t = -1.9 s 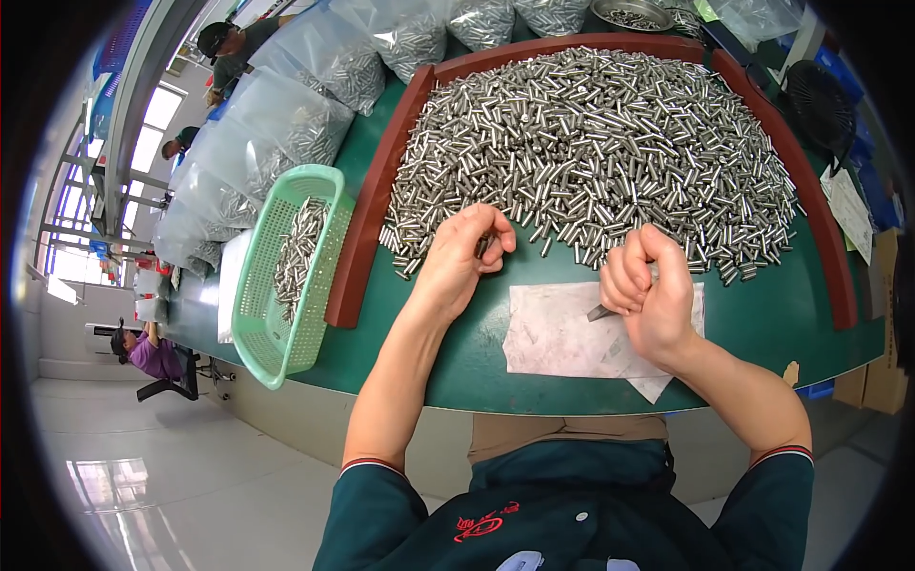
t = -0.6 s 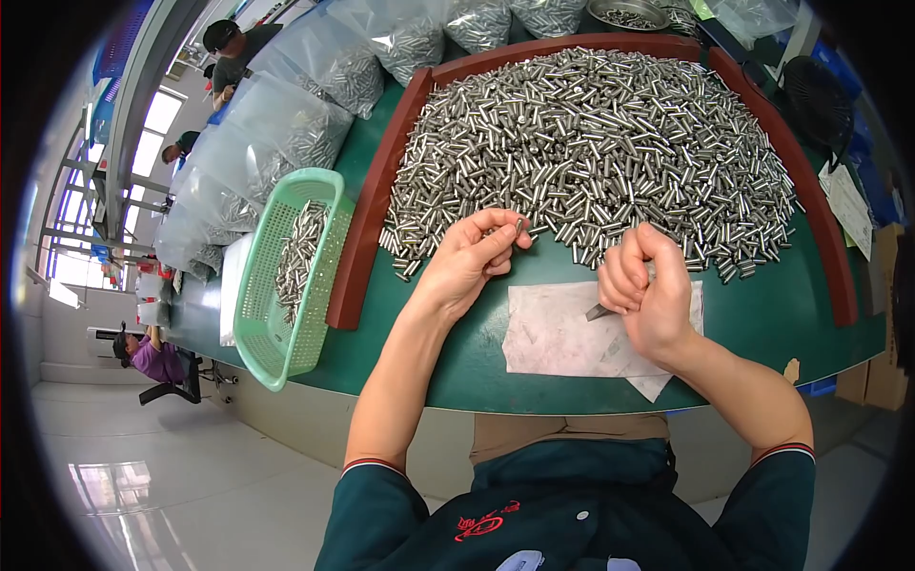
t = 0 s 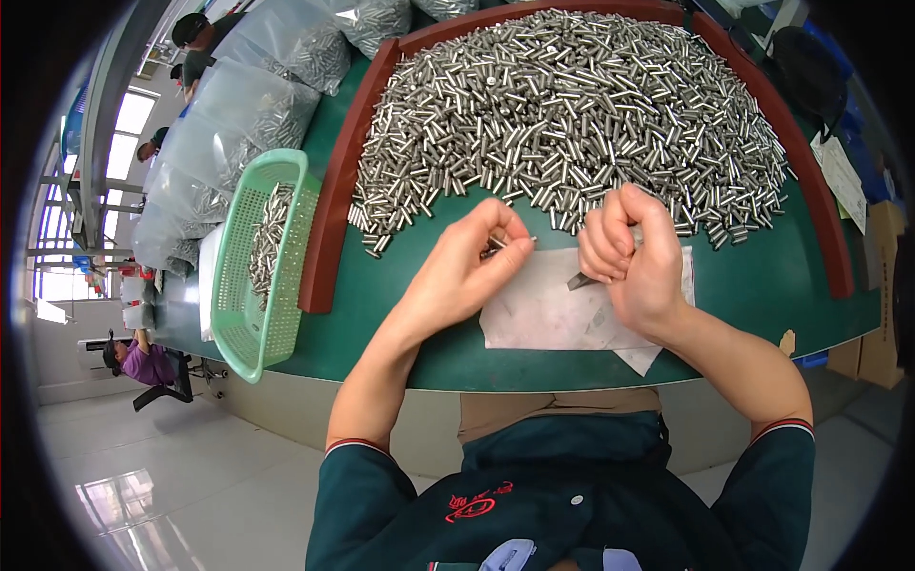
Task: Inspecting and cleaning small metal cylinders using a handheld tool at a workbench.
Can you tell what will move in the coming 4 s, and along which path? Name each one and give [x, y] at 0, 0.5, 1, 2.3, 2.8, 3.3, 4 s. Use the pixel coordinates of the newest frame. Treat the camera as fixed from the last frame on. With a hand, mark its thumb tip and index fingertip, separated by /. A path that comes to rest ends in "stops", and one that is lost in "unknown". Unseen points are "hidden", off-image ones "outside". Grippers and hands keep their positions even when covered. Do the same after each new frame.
gray metal scraper tool: [580, 281] [583, 258] hidden [572, 265] [572, 264] [571, 264] hidden
small metal cylinder: [526, 240] [542, 270] hidden [519, 237] [509, 229] hidden hidden
left hand: [525, 243]/[515, 242] [539, 276]/[527, 272] unknown
right hand: [620, 189]/[627, 248] [627, 150]/[627, 236] unknown

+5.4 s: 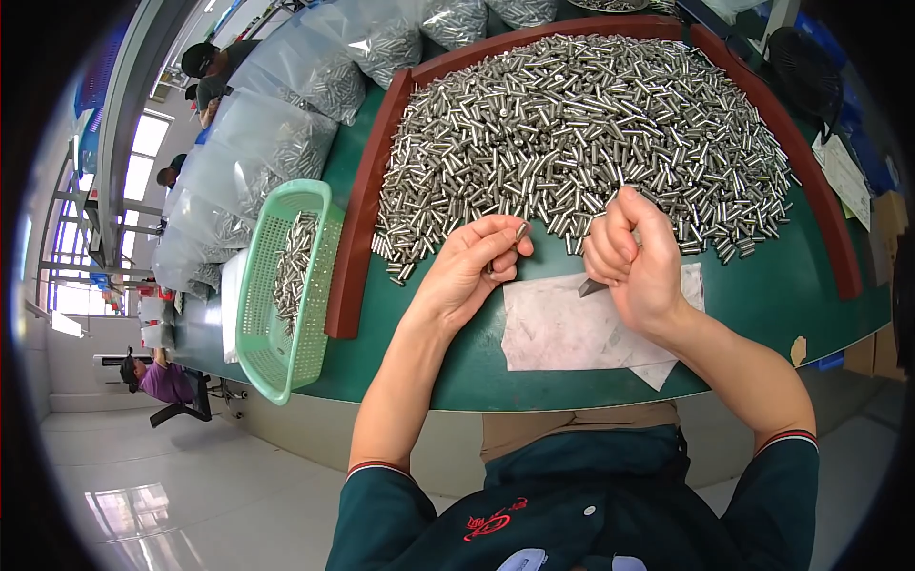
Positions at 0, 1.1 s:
small metal cylinder: [522, 230] [556, 292]
left hand: [511, 230]/[523, 229] [548, 296]/[539, 296]
right hand: [622, 189]/[633, 252] [619, 199]/[623, 267]

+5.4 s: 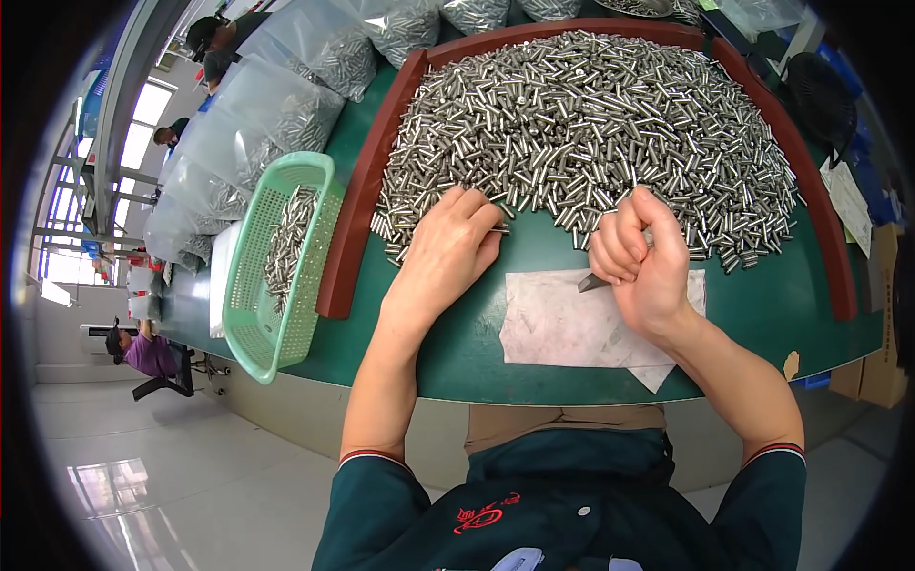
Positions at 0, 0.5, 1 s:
small metal cylinder: [500, 230] [512, 227] [535, 227]
left hand: [489, 233]/[492, 221] [496, 236]/[501, 226] [521, 234]/[524, 220]

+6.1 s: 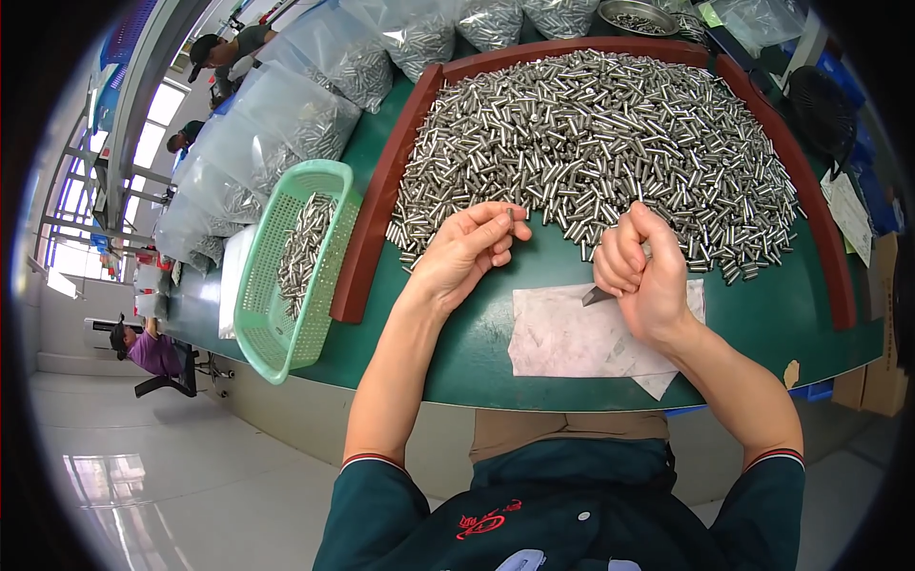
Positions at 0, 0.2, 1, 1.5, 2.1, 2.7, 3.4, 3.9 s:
gray metal scraper tool: hidden hidden [604, 290] [596, 299] [587, 310] [605, 282] [608, 297] [606, 297]
small metal cylinder: [512, 214] [503, 217] [560, 314] [560, 311] [563, 312] [552, 281] [537, 253] [537, 259]
left hand: [505, 218]/[521, 216] [500, 214]/[517, 211] [564, 323]/[557, 308] [554, 315]/[541, 310] [554, 319]/[540, 313] [549, 286]/[539, 286] [532, 248]/[541, 236] [534, 252]/[533, 242]

